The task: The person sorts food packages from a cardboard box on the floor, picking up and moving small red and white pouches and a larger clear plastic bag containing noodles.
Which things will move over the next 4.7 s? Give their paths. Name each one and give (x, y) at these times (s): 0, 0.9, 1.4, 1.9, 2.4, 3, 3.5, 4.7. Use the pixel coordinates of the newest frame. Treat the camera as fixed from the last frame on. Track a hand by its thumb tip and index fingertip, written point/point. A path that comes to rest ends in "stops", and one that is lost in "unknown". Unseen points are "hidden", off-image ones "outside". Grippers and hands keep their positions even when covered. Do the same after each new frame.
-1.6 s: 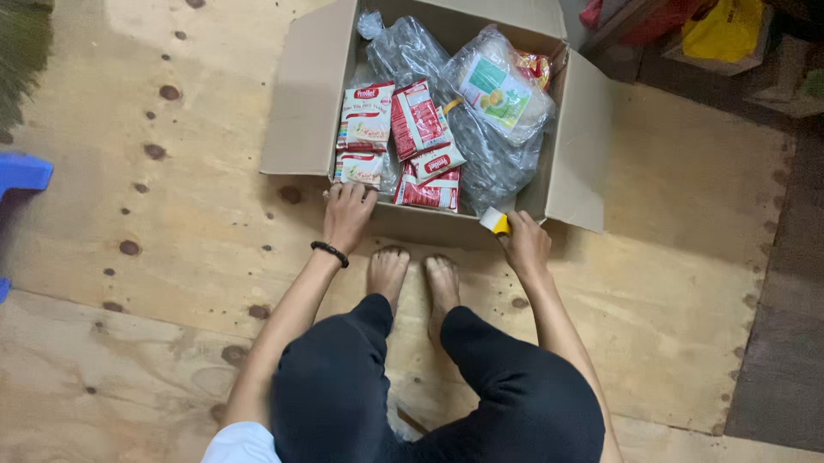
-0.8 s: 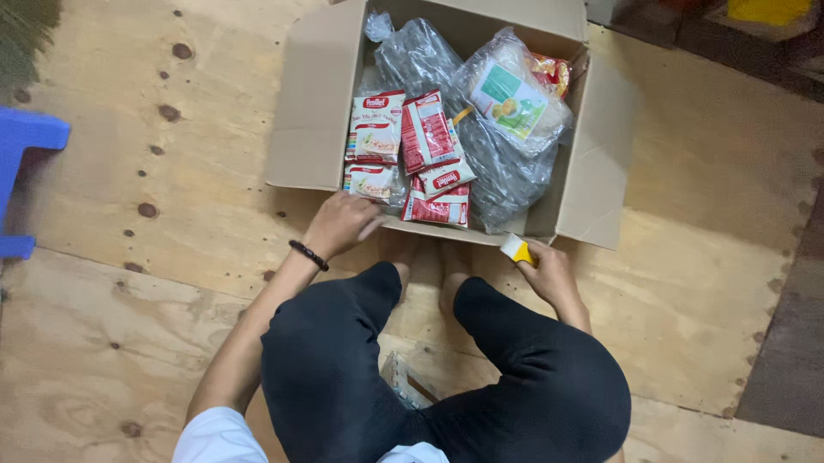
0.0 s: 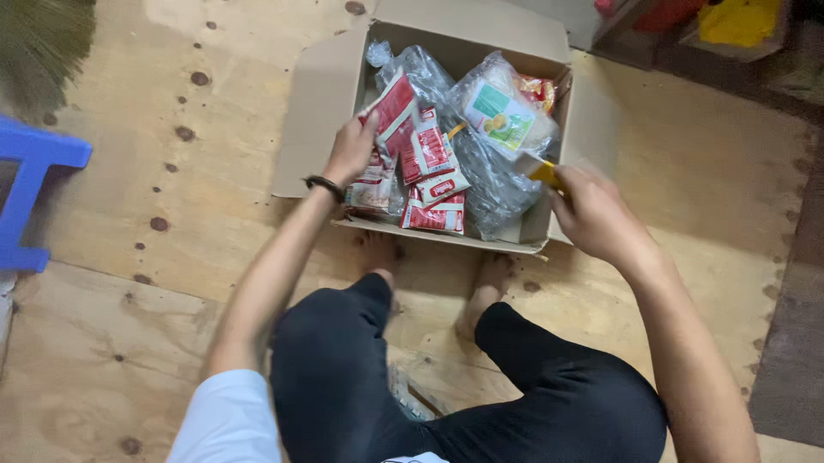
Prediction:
yellow-handled brush: (546, 172) (542, 166) (512, 186) (520, 192) (546, 179) (513, 197) (524, 194) (581, 141)
red and white food pouch: (391, 113) (446, 156) (472, 133) (465, 141) (481, 149) (502, 143) (486, 134) (477, 162)
left hand: (379, 118)/(384, 123) (417, 145)/(416, 135) (432, 141)/(433, 128) (429, 144)/(430, 135) (437, 134)/(446, 135) (458, 133)/(463, 100) (431, 128)/(439, 103) (418, 121)/(428, 113)
right hand: (551, 196)/(552, 186) (539, 171)/(553, 155) (509, 182)/(499, 171) (513, 189)/(503, 181) (541, 175)/(533, 166) (500, 197)/(491, 191) (517, 193)/(507, 188) (580, 134)/(567, 125)

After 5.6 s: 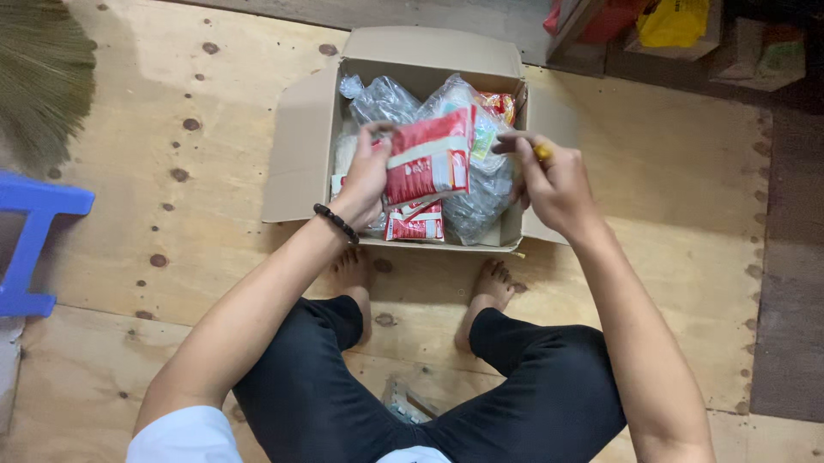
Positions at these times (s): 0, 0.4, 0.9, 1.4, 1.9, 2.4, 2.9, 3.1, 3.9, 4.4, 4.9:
yellow-handled brush: (528, 148) (516, 153) (544, 159) (569, 136) (488, 178) (487, 174) (511, 155) (538, 139) (507, 158) (483, 168) (510, 174)
red and white food pouch: (426, 157) (432, 196) (462, 188) (456, 160) (457, 151) (459, 150) (462, 175) (457, 162) (445, 171) (447, 169) (425, 149)
left hand: (385, 139)/(392, 123) (444, 185)/(453, 203) (442, 175)/(452, 160) (430, 155)/(434, 134) (428, 141)/(430, 125) (435, 160)/(431, 125) (449, 186)/(452, 148) (434, 178)/(434, 135) (437, 172)/(436, 117) (433, 174)/(432, 120) (410, 141)/(391, 99)
right hand: (523, 141)/(499, 144) (473, 177)/(467, 149) (500, 144)/(506, 137) (635, 119)/(559, 127) (505, 156)/(468, 184) (501, 147)/(474, 171) (527, 131)/(494, 152) (561, 120)/(530, 130) (495, 158)/(487, 154) (473, 168)/(463, 164) (490, 168)/(487, 167)

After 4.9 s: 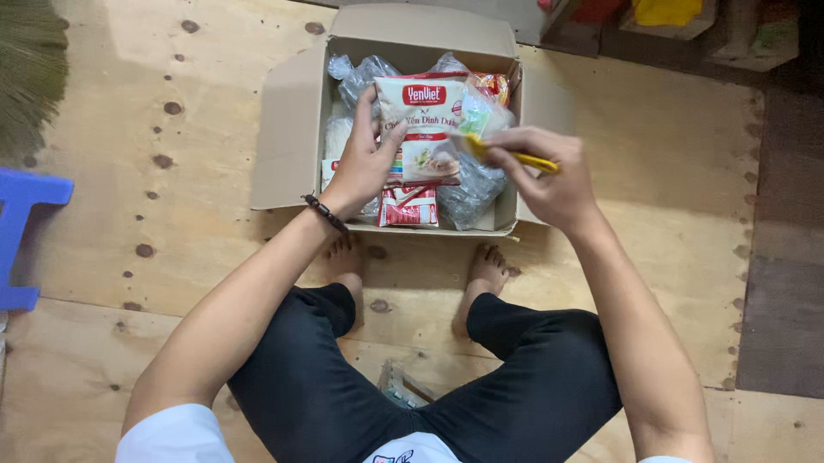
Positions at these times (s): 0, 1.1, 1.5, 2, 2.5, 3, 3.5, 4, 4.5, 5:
yellow-handled brush: (509, 154) (522, 146) (505, 138) (517, 128) (514, 132) (483, 175) (501, 199) (539, 185) stops
red and white food pouch: (420, 130) (420, 123) (438, 153) (431, 140) (418, 150) (418, 191) (447, 199) (468, 190) stops
left hand: (405, 122)/(384, 77) (389, 110)/(388, 96) (408, 133)/(442, 141) (372, 100)/(435, 114) (419, 125)/(429, 122) (427, 181)/(418, 151) (449, 177)/(444, 176) (444, 195)/(443, 195) (389, 167)/(370, 153) (405, 158)/(378, 154)
right hand: (489, 149)/(485, 147) (510, 134)/(506, 136) (505, 128)/(493, 127) (515, 119)/(502, 110) (517, 117)/(505, 121) (450, 182)/(461, 136) (469, 200)/(476, 187) (512, 201)/(514, 185) (517, 197)/(517, 183) (512, 196)/(511, 177)

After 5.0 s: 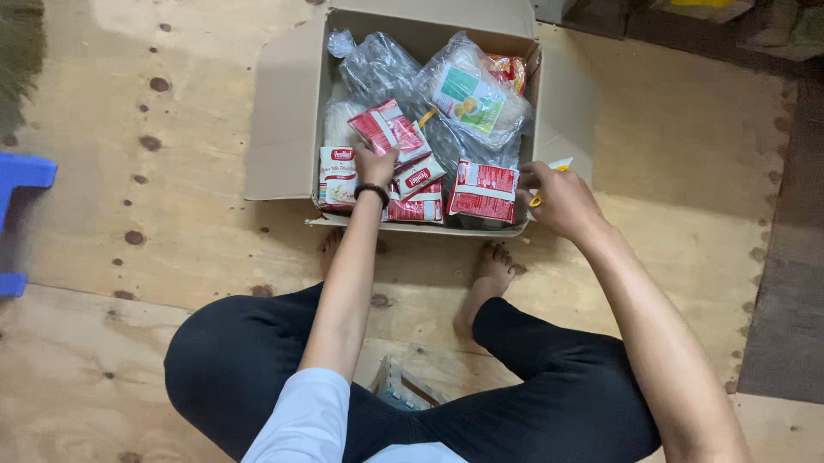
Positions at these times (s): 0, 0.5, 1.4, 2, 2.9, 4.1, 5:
yellow-handled brush: (548, 183) (554, 185) (543, 187) (549, 180) (540, 179) (455, 211) (519, 177)
red and white food pouch: (388, 134) (436, 216) (482, 266) (470, 254) (394, 297) (441, 255) (362, 315)
left hand: (406, 146)/(378, 141) (451, 209)/(438, 183) (491, 248)/(495, 201) (492, 235)/(482, 176) (448, 197)/(444, 174) (461, 205)/(464, 188) (418, 183)/(396, 154)
right hand: (521, 195)/(521, 173) (546, 160)/(514, 177) (528, 191)/(520, 179) (543, 180)/(542, 172) (535, 184)/(529, 176) (459, 222)/(445, 207) (503, 175)/(504, 170)

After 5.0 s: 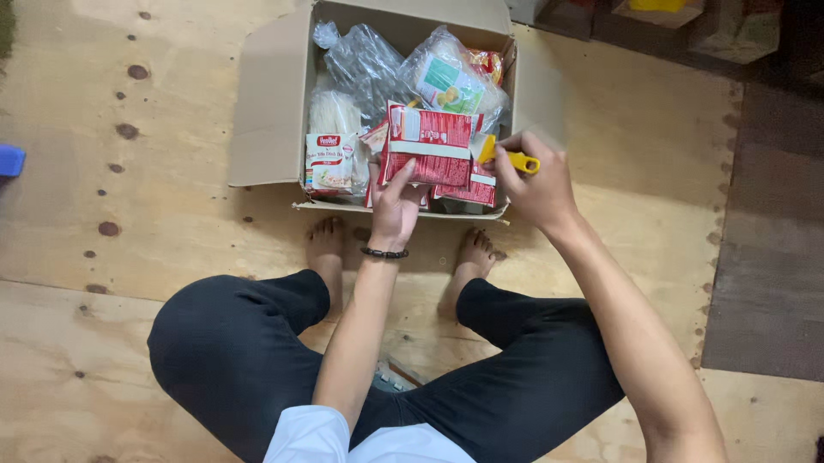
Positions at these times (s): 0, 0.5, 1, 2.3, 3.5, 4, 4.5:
yellow-handled brush: (505, 156) (491, 195) (547, 154) (522, 149) (525, 175) (505, 168) (533, 143)
red and white food pouch: (429, 147) (428, 148) (446, 156) (458, 166) (423, 159) (440, 172) (450, 165)
left hand: (409, 164)/(387, 137) (410, 159)/(382, 135) (422, 165)/(400, 137) (411, 158)/(439, 166) (412, 152)/(412, 156) (414, 163)/(426, 172) (438, 186)/(439, 164)
right hand: (490, 153)/(490, 149) (473, 197)/(477, 195) (521, 141)/(539, 150) (492, 167)/(499, 147) (505, 174)/(489, 171) (495, 168)/(478, 152) (528, 143)/(516, 124)

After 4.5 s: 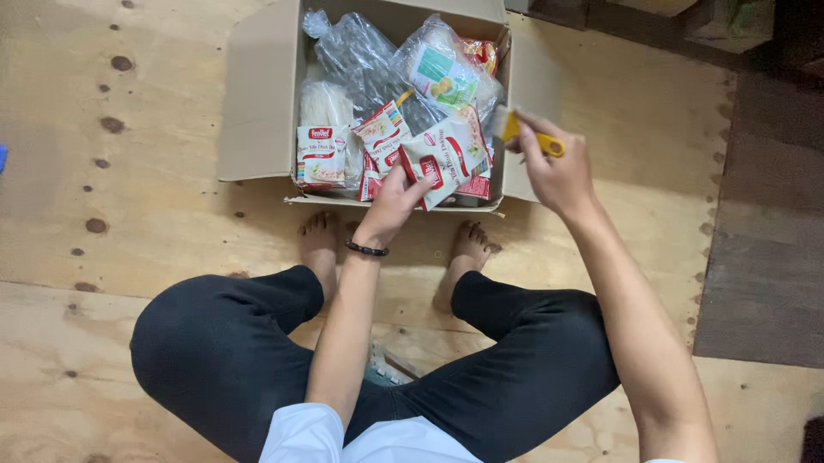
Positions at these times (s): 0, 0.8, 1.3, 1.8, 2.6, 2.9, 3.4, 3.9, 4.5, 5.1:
yellow-handled brush: (528, 134) (458, 186) (465, 178) (459, 206) (445, 173) (457, 217) (457, 204) (468, 180) (479, 177) (503, 162)
red and white food pouch: (444, 157) (433, 141) (421, 146) (408, 144) (438, 161) (417, 146) (415, 146) (428, 147) (422, 143) (411, 146)
left hand: (432, 179)/(434, 156) (404, 153)/(415, 142) (370, 138)/(409, 125) (350, 139)/(374, 113) (393, 151)/(419, 133) (359, 141)/(391, 116) (357, 142)/(386, 116) (362, 141)/(397, 119) (353, 140)/(391, 120) (344, 143)/(385, 122)
right hand: (523, 134)/(511, 114) (446, 186)/(425, 171) (449, 178)/(429, 160) (452, 215)/(448, 213) (434, 179)/(417, 161) (452, 225)/(442, 221) (455, 210)/(442, 207) (458, 183)/(436, 172) (474, 179)/(456, 172) (501, 163)/(482, 153)

